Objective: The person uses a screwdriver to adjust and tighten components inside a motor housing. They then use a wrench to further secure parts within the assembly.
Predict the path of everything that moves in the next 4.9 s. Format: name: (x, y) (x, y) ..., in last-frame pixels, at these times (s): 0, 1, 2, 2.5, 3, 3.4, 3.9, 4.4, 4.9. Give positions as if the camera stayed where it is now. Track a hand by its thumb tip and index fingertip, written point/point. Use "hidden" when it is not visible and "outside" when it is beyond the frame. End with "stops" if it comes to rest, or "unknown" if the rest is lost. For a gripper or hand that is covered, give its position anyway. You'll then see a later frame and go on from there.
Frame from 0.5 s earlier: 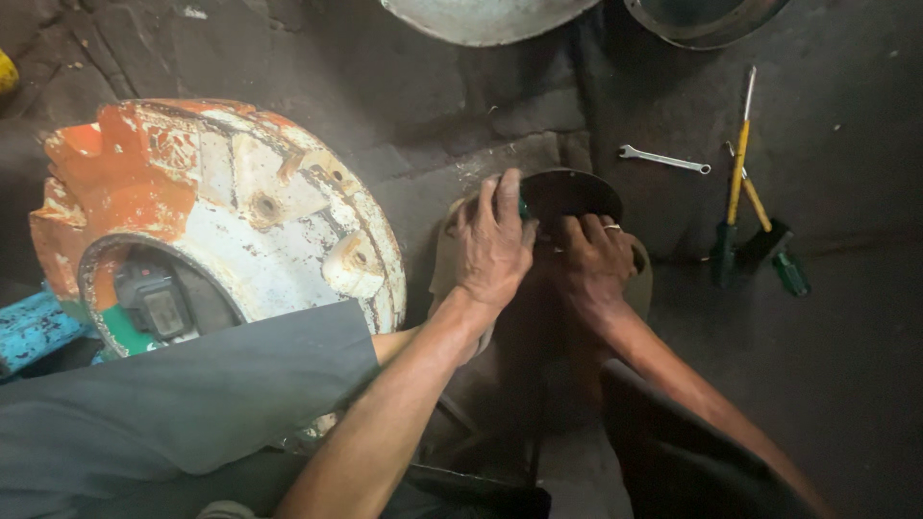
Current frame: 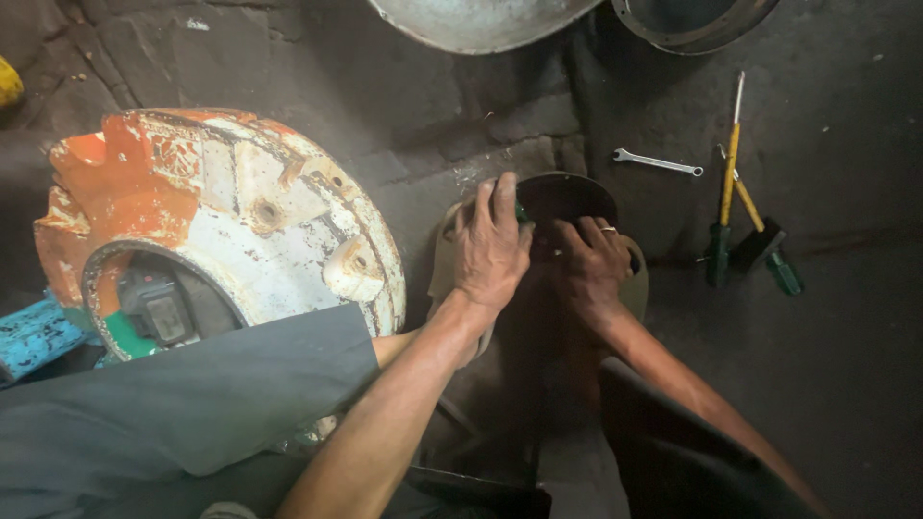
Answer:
left hand: (530, 226)/(509, 173) (528, 223)/(505, 168) (530, 220)/(509, 162) (498, 199)/(512, 155) (494, 200)/(510, 152) (495, 203)/(509, 152) (492, 199)/(510, 147) (493, 206)/(509, 150) (509, 211)/(512, 151)
right hand: (550, 253)/(559, 221) (558, 259)/(544, 220) (555, 256)/(547, 220) (562, 256)/(547, 219) (562, 255)/(540, 219) (560, 253)/(546, 217) stops

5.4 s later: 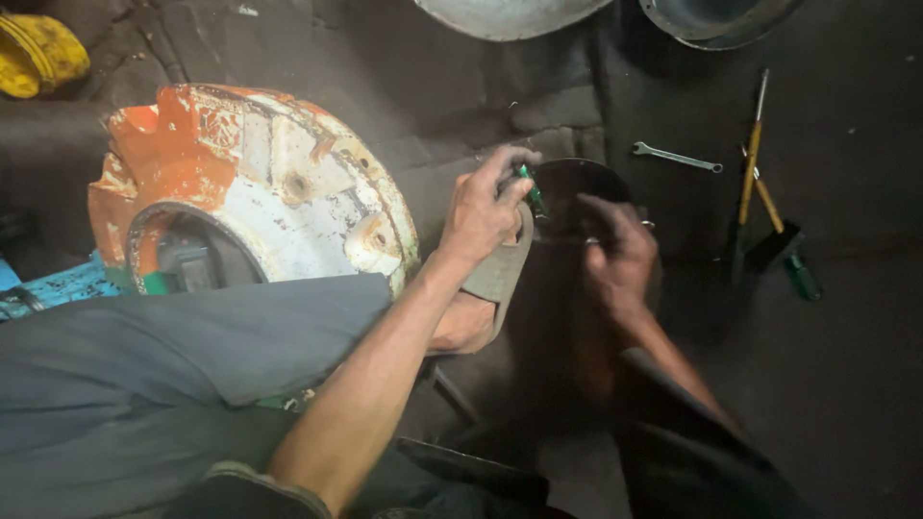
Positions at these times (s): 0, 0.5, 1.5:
left hand: (527, 185)/(533, 160) (531, 172)/(534, 146) (509, 227)/(507, 214)
right hand: (597, 240)/(584, 198) (655, 202)/(657, 195) (697, 230)/(696, 227)

